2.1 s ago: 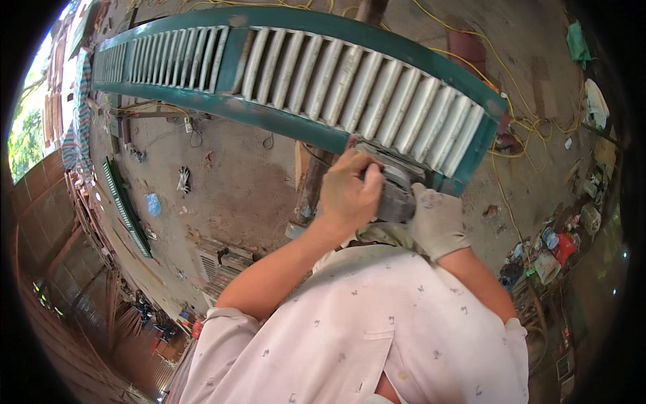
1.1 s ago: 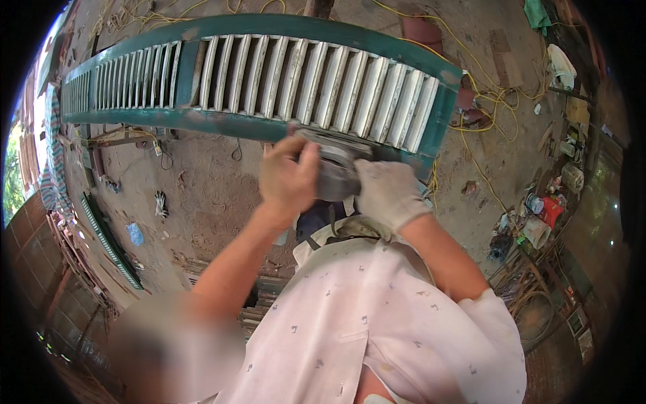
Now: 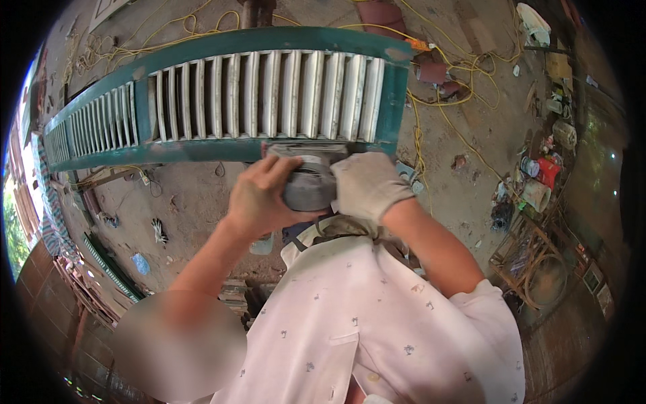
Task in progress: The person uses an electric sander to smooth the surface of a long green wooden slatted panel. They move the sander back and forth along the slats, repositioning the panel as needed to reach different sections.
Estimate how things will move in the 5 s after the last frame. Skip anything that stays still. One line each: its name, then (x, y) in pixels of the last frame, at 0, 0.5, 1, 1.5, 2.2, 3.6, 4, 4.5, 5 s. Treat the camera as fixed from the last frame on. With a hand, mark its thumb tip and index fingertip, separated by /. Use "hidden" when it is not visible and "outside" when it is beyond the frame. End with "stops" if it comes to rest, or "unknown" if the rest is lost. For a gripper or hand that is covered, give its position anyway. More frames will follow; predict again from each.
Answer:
gray electric sander: (308, 177) (376, 179) (410, 182) (415, 173) (419, 80) (417, 90) (411, 106) (407, 132) (420, 76)
left hand: (316, 210)/(297, 162) (383, 216)/(372, 169) (423, 224)/(413, 176) (442, 167)/(437, 134) (440, 45)/(435, 42) (223, 78)/(198, 64) (225, 82)/(199, 68) (428, 194)/(408, 177) (440, 125)/(430, 129)
right hand: (345, 190)/(346, 183) (411, 185)/(410, 181) (434, 191)/(434, 178) (387, 197)/(392, 191) (404, 103)/(447, 86) (414, 47)/(424, 29) (414, 67)/(424, 42) (408, 89)/(417, 74) (412, 37)/(414, 31)

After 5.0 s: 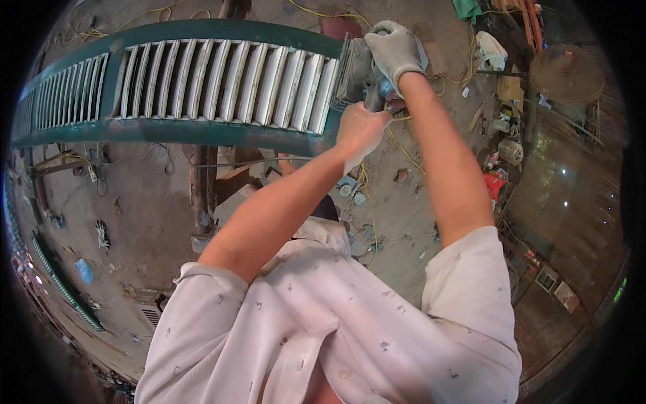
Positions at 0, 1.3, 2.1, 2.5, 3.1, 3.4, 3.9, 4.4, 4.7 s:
gray electric sander: (368, 76) (365, 96) (348, 134) (365, 78) (370, 72) (354, 100) (330, 196) (338, 156) (353, 111)
left hand: (384, 119)/(374, 125) (381, 137)/(374, 140) (362, 179)/(356, 180) (383, 122)/(381, 126) (390, 111)/(387, 117) (370, 142)/(369, 142) (329, 236)/(324, 226) (354, 196)/(350, 196) (372, 155)/(367, 158)
right hand: (365, 41)/(368, 37) (364, 57)/(367, 51) (355, 98)/(358, 95) (367, 43)/(368, 39) (373, 35)/(376, 33) (355, 69)/(358, 60) (348, 180)/(361, 163) (346, 122)/(352, 109) (359, 74)/(364, 65)

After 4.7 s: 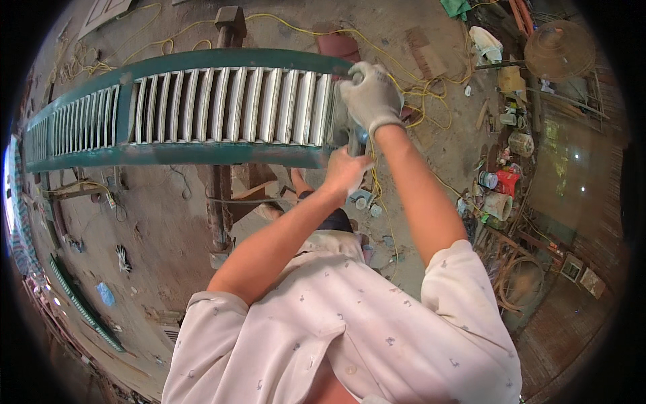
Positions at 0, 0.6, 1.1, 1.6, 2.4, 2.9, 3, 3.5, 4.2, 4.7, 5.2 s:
gray electric sander: (348, 119) (351, 95) (356, 129) (339, 45) (250, 39) (270, 43) (288, 47) (308, 44) (249, 50) (231, 39) (143, 57)
left hand: (372, 159)/(368, 163) (373, 134)/(368, 134) (378, 178)/(374, 173) (308, 66)/(306, 51) (222, 45)/(223, 41) (240, 53)/(235, 52) (259, 62)/(253, 58) (285, 52)/(284, 51) (229, 62)/(226, 58) (213, 47)/(213, 44) (126, 64)/(127, 58)
right hand: (348, 83)/(353, 75) (349, 57)/(353, 53) (362, 100)/(367, 92) (351, 60)/(366, 40) (260, 48)/(250, 19) (275, 52)/(266, 17) (296, 58)/(287, 25) (306, 57)/(304, 32) (256, 54)/(247, 32) (228, 44)/(221, 25) (134, 61)/(134, 42)

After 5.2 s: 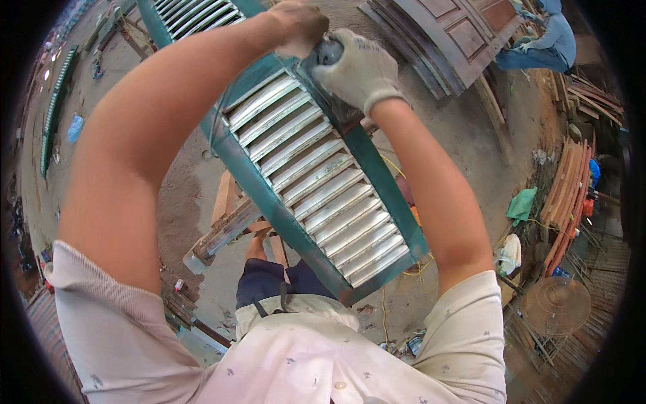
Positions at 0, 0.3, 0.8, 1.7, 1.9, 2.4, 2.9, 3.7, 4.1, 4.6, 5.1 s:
gray electric sander: (323, 63) (333, 78) (310, 53) (409, 187) (419, 203) (437, 251) (409, 194) (382, 131) (352, 101) (338, 81) (361, 110)
left hand: (302, 43)/(308, 36) (313, 57)/(322, 52) (293, 34)/(301, 29) (394, 161)/(390, 153) (403, 173)/(403, 168) (423, 229)/(425, 224) (387, 167)/(391, 162) (361, 108)/(378, 95) (287, 172)/(278, 141) (284, 165)/(276, 133) (291, 171)/(278, 136)
right hand: (318, 65)/(335, 39) (328, 81)/(346, 54) (301, 49)/(321, 31) (403, 201)/(420, 169) (411, 218)/(429, 188) (430, 257)/(446, 233) (405, 204)/(419, 177) (374, 145)/(389, 107) (357, 118)/(368, 85) (335, 82)/(349, 60) (368, 135)/(377, 96)

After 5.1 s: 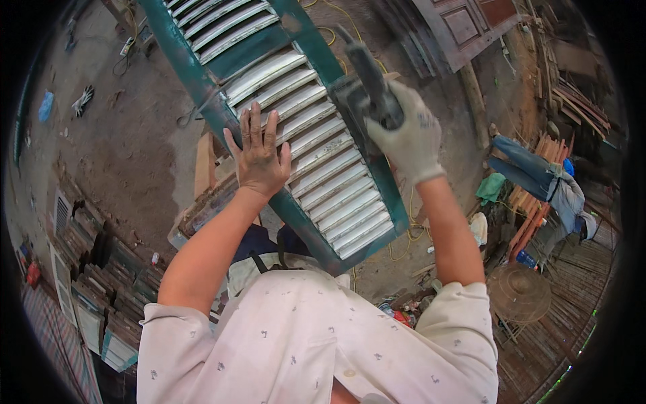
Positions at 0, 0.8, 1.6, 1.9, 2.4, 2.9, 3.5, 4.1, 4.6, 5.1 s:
gray electric sander: (368, 96) (383, 129) (321, 22) (384, 125) (327, 21) (375, 107) (411, 203) (414, 209) (413, 221) (407, 207)
right hand: (373, 121)/(386, 85) (387, 151)/(401, 120) (323, 39)/(339, 22) (384, 150)/(404, 115) (325, 35)/(343, 9) (381, 129)/(395, 97) (410, 225)/(427, 201) (414, 229)/(429, 207) (412, 241)/(427, 220) (405, 228)/(419, 204)

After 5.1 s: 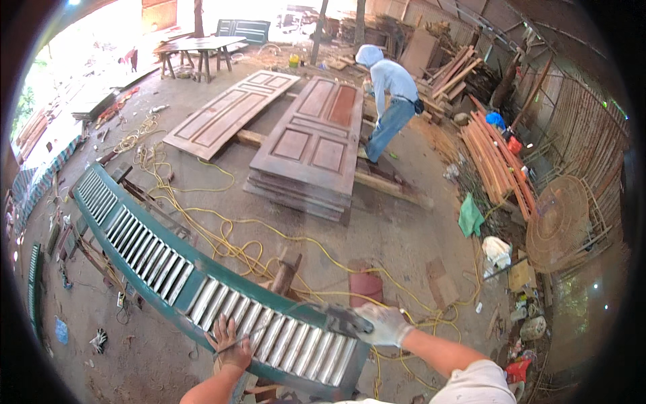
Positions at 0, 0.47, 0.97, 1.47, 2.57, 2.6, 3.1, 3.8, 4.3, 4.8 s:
gray electric sander: (346, 321) (335, 318) (259, 282) (214, 258) (332, 311) (326, 309) (253, 278) (347, 321) (339, 310) (337, 311)
left hand: (247, 341)/(231, 323) (249, 341)/(234, 322) (257, 338)/(240, 321) (252, 336)/(237, 319) (249, 338)/(234, 322) (249, 338)/(234, 322) (249, 334)/(235, 319) (350, 387)/(355, 373) (370, 383)/(370, 352) (369, 387)/(370, 352)
right hand: (358, 334)/(355, 312) (348, 331)/(345, 308) (270, 292)/(267, 273) (216, 261)/(217, 248) (348, 325)/(342, 302) (341, 322)/(335, 299) (267, 290)/(262, 268) (360, 334)/(356, 312) (350, 322)/(345, 300) (350, 320)/(345, 300)

